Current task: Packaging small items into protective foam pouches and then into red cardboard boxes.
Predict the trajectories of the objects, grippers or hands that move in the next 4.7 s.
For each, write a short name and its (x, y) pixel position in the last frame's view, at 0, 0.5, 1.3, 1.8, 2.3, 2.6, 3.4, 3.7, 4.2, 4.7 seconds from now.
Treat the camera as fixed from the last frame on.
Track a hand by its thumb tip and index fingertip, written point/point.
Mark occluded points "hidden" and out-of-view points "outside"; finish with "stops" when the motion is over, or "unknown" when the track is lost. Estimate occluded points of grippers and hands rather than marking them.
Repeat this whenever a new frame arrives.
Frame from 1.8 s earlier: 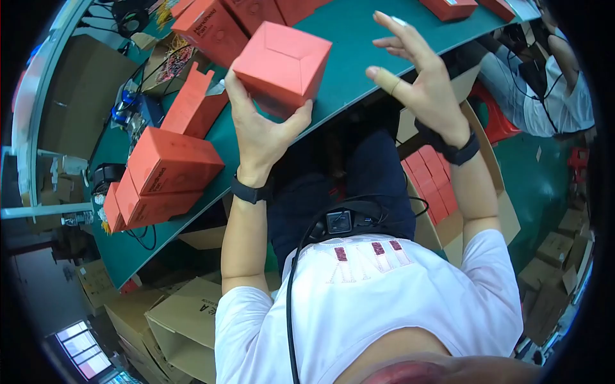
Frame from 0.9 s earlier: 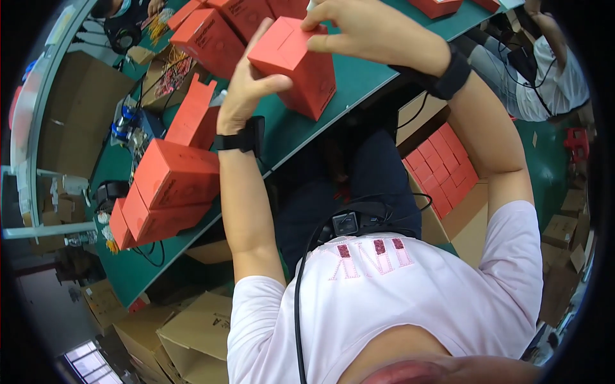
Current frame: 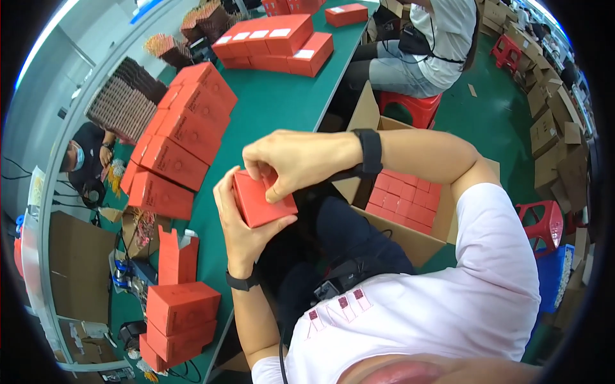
red cardboard fan box: (264, 200) (262, 210) (267, 202) (266, 205) (232, 220) (229, 221) (251, 212) (260, 194) (235, 213) (225, 225)
gray handheld fan in white foam pouch: hidden hidden hidden hidden hidden hidden (243, 204) (263, 176) (255, 183) (255, 183)
clear plastic tray: hidden hidden hidden hidden hidden hidden (254, 211) (263, 171) (257, 177) (259, 185)
left hand: (294, 217)/(238, 169) (296, 213)/(243, 182) (298, 208)/(250, 173) (294, 215)/(241, 177) (247, 227)/(188, 200) (241, 227)/(217, 199) (266, 222)/(221, 212) (259, 208)/(250, 170) (254, 210)/(234, 184) (261, 195)/(237, 184)
right hand: (272, 196)/(264, 175) (276, 201)/(266, 181) (279, 193)/(281, 172) (286, 198)/(293, 171) (233, 200)/(236, 184) (228, 204)/(231, 185) (261, 196)/(256, 179) (263, 198)/(244, 175) (260, 162)/(260, 158) (265, 169)/(271, 164)

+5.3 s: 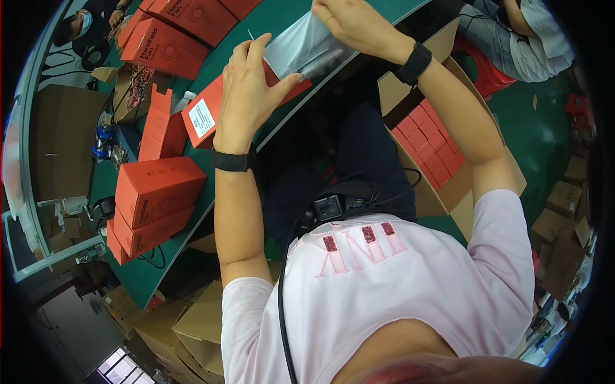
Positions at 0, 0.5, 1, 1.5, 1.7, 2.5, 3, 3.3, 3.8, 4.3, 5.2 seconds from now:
red cardboard fan box: (231, 101) (222, 103) (264, 57) stops
gray handheld fan in white foam pouch: (303, 46) (283, 35) outside (263, 97) (271, 85) (319, 113) (279, 116) (281, 111) (278, 114) (282, 120) (286, 115)
clear plastic tray: (317, 58) (335, 60) stops
left hand: (295, 74)/(270, 37) (295, 70)/(265, 32) (255, 24)/(197, 23) (215, 120)/(198, 89) (179, 128)/(196, 94) (250, 144)/(249, 80) (174, 113)/(191, 89) (196, 109)/(228, 77) (192, 94)/(211, 72) (201, 92)/(220, 72) (183, 65)/(224, 41)
right hand: (316, 9)/(321, 7) outside outside (339, 81)/(348, 38) (384, 94)/(392, 82) (384, 133)/(364, 101) (335, 153)/(322, 105) (339, 138)/(322, 105) (338, 137)/(318, 116) (338, 144)/(319, 116) (338, 162)/(320, 113)

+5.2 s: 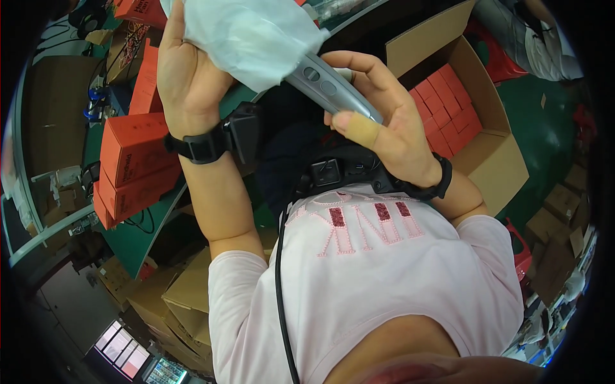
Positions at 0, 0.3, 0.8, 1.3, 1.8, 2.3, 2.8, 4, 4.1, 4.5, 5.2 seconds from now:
red cardboard fan box: outside outside outside outside outside outside outside outside outside (249, 4) hidden
gray handheld fan in white foam pouch: (283, 60) (291, 6) (339, 8) (304, 23) (272, 112) outside outside outside outside outside outside
clear plastic tray: (338, 10) (338, 10) (338, 10) (338, 10) (338, 10) (338, 10) (338, 10) outside outside outside outside
left hand: (173, 10)/outside (353, 12)/outside outside outside (297, 155)/(340, 118) outside outside outside (313, 2)/outside (283, 35)/outside outside
right hand: (341, 114)/(323, 59) (388, 48)/(351, 33) (406, 80)/(455, 1) (419, 107)/(501, 38) (354, 118)/(329, 118) outside outside outside outside outside outside

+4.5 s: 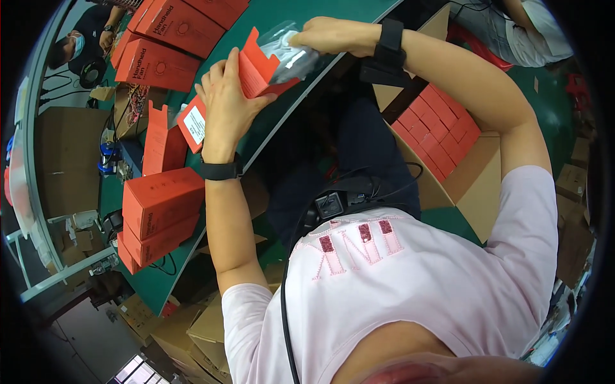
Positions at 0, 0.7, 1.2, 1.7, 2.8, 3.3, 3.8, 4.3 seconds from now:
red cardboard fan box: (234, 94) (240, 94) (243, 91) (246, 100) (240, 111) (230, 104) (237, 104) (239, 88)
gray handheld fan in white foam pouch: (286, 50) (178, 63) (164, 56) (186, 74) hidden hidden hidden hidden
clear plastic tray: (293, 54) (176, 63) (155, 69) (176, 89) (186, 100) (198, 92) hidden hidden
left hand: (270, 98)/(234, 50) (224, 101)/(191, 54) (194, 62)/(125, 35) (222, 64)/(199, 38) (232, 120)/(198, 61) (206, 83)/(182, 54) (285, 121)/(218, 71) (285, 107)/(192, 68)
right hand: (286, 44)/(306, 54) (233, 57)/(226, 36) (220, 78)/(201, 25) (241, 91)/(243, 44) (232, 83)/(227, 42) (245, 93)/(229, 77) (229, 110)/(210, 79) (229, 91)/(221, 57)

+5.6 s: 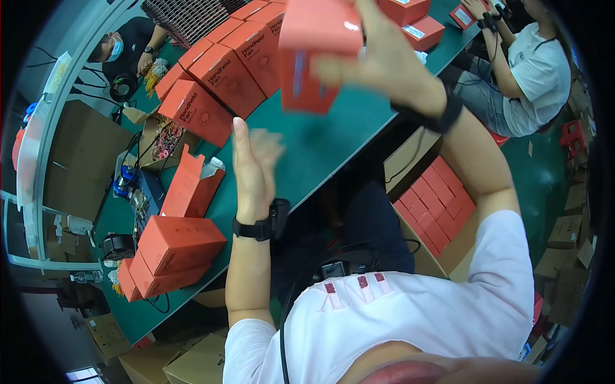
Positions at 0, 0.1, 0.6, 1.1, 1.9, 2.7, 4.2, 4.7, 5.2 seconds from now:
red cardboard fan box: (317, 53) (346, 27) (326, 35) (317, 47) hidden hidden hidden hidden hidden
red cardboard fan box: (194, 187) (194, 187) (194, 187) (194, 187) (218, 175) (279, 154) (282, 162) stops
handheld fan in white foam pouch: (420, 58) (420, 58) (420, 58) (420, 58) (420, 58) hidden (406, 175) (404, 180) (348, 174)
clear plastic tray: hidden hidden hidden hidden (254, 150) (322, 137) (327, 131) stops
closed red Handheld Fan box: (198, 112) (198, 112) (208, 100) (210, 106) stops
left hand: (243, 127)/(250, 124) (243, 113)/(194, 125) (223, 99)/(201, 97) (238, 102)/(190, 128) (269, 217)/(213, 179) (307, 168)/(286, 125) (332, 136)/(348, 144) (319, 178)/(279, 153) (324, 159)/(320, 144)
right hand: (320, 74)/(321, 8) (342, 4)/outside (313, 22)/outside (258, 102)/(251, 90) (247, 144)/(249, 149) (346, 144)/(341, 131) (392, 191)/(379, 185) (401, 184)/(388, 184) (360, 217)/(359, 169)

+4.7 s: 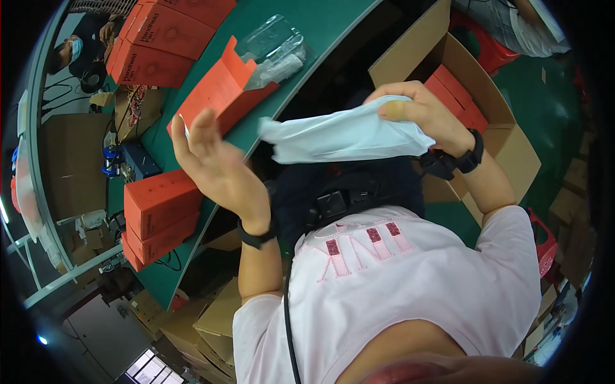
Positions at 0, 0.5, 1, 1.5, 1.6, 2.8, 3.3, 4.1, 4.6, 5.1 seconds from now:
red cardboard fan box: (219, 94) (219, 94) (219, 94) (219, 94) (219, 94) (198, 74) (183, 91) (170, 110) (170, 107) (174, 116)
handheld fan in white foam pouch: (346, 132) (271, 116) (270, 125) (369, 192) (375, 168) (249, 35) (260, 29) (264, 33) (234, 54) (239, 64)
clear plastic tray: (273, 52) (273, 52) (273, 52) (273, 52) (273, 52) (273, 52) (273, 52) (273, 52) (273, 52) (254, 62)
left hand: (221, 141)/(180, 115) (253, 98)/(254, 74) (248, 115)/(261, 80) (358, 187)/(363, 163) (361, 166)/(359, 137) (215, 76)/(192, 52) (211, 82)/(185, 59) (207, 86)/(184, 64) (208, 84)/(186, 60) (213, 87)/(188, 62)
right hand: (380, 113)/(364, 112) (322, 166)/(315, 96) (322, 146)/(316, 129) (352, 125)/(317, 138) (346, 134)/(316, 121) (275, 24)/(253, 12) (279, 17)/(274, 4) (288, 41)/(272, 23) (247, 29)/(221, 40) (259, 82)/(237, 38)

